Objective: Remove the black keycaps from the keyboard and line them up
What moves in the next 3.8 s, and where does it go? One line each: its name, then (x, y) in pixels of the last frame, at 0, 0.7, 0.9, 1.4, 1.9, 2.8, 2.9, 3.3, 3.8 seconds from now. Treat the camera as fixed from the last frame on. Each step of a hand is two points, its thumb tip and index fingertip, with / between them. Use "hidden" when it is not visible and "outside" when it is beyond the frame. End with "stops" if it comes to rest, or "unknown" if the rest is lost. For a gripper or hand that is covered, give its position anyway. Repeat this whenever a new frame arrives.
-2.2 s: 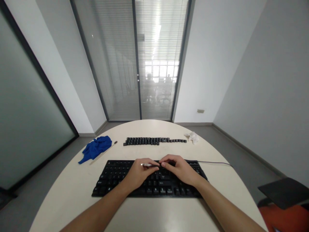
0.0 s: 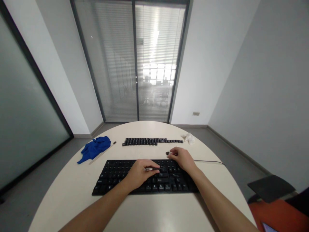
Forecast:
black wire keycap puller: (153, 169) (149, 159) (150, 159) (150, 159) (150, 159) (152, 161) (152, 161) (153, 161) (155, 160)
black keycap: (168, 153) (166, 152) (167, 152) (161, 144) stops
left hand: (160, 170)/(161, 168) (155, 161)/(155, 163) (155, 161)/(155, 163) (155, 161)/(155, 163) (155, 162)/(155, 165) (157, 164)/(155, 168) (157, 164)/(155, 170) (159, 164)/(155, 169) (159, 163)/(157, 164)
right hand: (169, 156)/(170, 152) (170, 153)/(165, 150) (167, 154)/(165, 148) (165, 146)/(162, 145) (162, 144)/(159, 143) (166, 153)/(165, 151) (167, 159)/(166, 160) (174, 178)/(168, 167) (171, 180)/(165, 165)

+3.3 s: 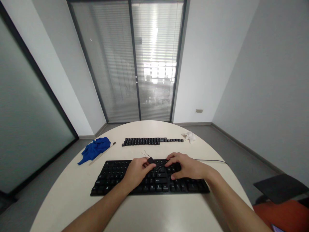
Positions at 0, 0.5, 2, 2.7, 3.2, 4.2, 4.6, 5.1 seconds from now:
black wire keycap puller: (150, 160) (153, 160) (154, 163) (149, 159) (149, 158) (146, 157) (144, 155) (146, 156)
left hand: (156, 164)/(152, 169) (156, 163)/(155, 164) (159, 167)/(157, 164) (155, 163)/(152, 160) (155, 162)/(152, 158) (153, 159)/(149, 157) (151, 157)/(147, 155) (152, 159)/(149, 157)
right hand: (172, 179)/(166, 167) (168, 180)/(163, 165) (165, 183)/(158, 164) (159, 173)/(156, 167) (157, 165)/(159, 166) (161, 166)/(159, 164) (164, 165)/(157, 162) (163, 163)/(157, 161)

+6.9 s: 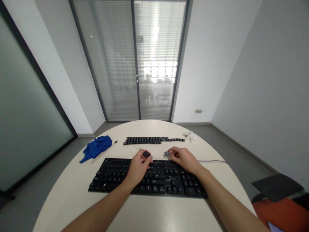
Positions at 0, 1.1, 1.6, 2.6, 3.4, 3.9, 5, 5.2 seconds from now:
black wire keycap puller: (146, 154) (149, 155) (150, 155) (163, 166) (153, 157) (156, 160) (157, 168) (157, 166)
black keycap: (167, 153) (165, 142) stops
black keycap: hidden hidden hidden hidden hidden hidden (166, 158) (172, 152)
left hand: (154, 157)/(150, 155) (155, 156)/(154, 157) (155, 157)/(154, 157) (165, 168)/(165, 171) (159, 159)/(157, 160) (160, 163)/(162, 163) (165, 170)/(167, 170) (164, 168)/(167, 169)
right hand: (171, 156)/(168, 153) (168, 143)/(166, 141) (168, 143)/(165, 141) (167, 162)/(165, 162) (166, 164)/(163, 164) (165, 169)/(164, 165) (167, 158)/(164, 160) (173, 151)/(171, 151)

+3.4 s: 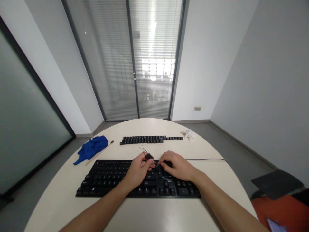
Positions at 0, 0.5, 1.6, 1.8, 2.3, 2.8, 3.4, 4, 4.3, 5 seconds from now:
black wire keycap puller: (149, 157) (152, 161) (153, 169) (153, 167) (152, 168) (152, 165) (153, 164) (153, 162) (152, 163) (157, 167)
black keycap: hidden hidden (162, 159) (169, 151) (171, 150) (170, 145) (168, 141) (166, 141) stops
left hand: (155, 159)/(153, 160) (156, 164)/(158, 163) (160, 171)/(163, 171) (160, 168)/(163, 169) (159, 168)/(162, 169) (157, 166)/(160, 166) (157, 165)/(160, 165) (157, 164)/(159, 163) (157, 164)/(159, 163) (161, 169)/(163, 168)
right hand: (163, 165)/(159, 165) (161, 169)/(160, 166) (163, 158)/(160, 160) (170, 151)/(168, 151) (172, 149)/(171, 150) (171, 145)/(170, 145) (169, 141)/(169, 141) (168, 143)/(166, 140) (168, 143)/(166, 140) (164, 159)/(163, 161)

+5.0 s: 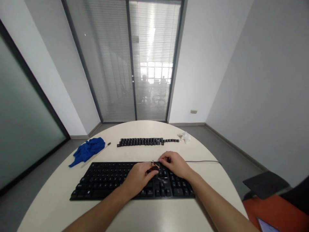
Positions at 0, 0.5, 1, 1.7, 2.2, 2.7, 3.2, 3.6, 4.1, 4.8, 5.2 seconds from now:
black wire keycap puller: (154, 168) (153, 164) (146, 158) (148, 162) (149, 163) stops
black keycap: hidden hidden hidden hidden (160, 155) (170, 149) (170, 148) (166, 145) stops
left hand: (158, 170)/(160, 170) (155, 168)/(152, 173) (152, 161)/(150, 162) (153, 164)/(156, 166) stops
right hand: (161, 161)/(160, 163) (157, 163)/(156, 164) (156, 171)/(153, 166) (157, 171)/(154, 167) (162, 155)/(159, 154) (171, 151)/(170, 148) (171, 149)/(170, 148) (168, 146)/(167, 145) (168, 144)/(167, 142) stops

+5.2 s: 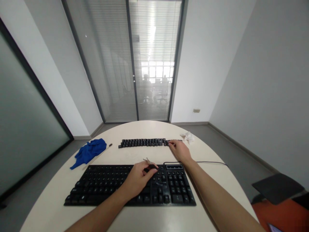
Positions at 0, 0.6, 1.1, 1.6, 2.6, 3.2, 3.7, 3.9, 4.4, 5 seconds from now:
black wire keycap puller: (151, 167) (151, 167) (157, 169) (161, 169) (150, 161) (150, 161) (149, 161) (148, 161) stops
black keycap: hidden hidden hidden hidden (157, 170) (157, 168) (156, 166) (156, 163) (155, 160) (156, 159)
left hand: (156, 169)/(159, 169) (157, 169)/(158, 169) (160, 172)/(160, 174) (162, 172)/(160, 176) (156, 164)/(156, 165) (154, 163)/(157, 163) (153, 162)/(156, 160) (153, 162)/(155, 160) stops
right hand: (170, 144)/(169, 143) (171, 144)/(169, 142) (165, 148)/(165, 152) (159, 151)/(159, 154) (161, 174)/(158, 170) (159, 171)/(157, 167) (160, 169)/(154, 164) (158, 167)/(153, 162) (154, 163)/(152, 157) (154, 164)/(153, 158)

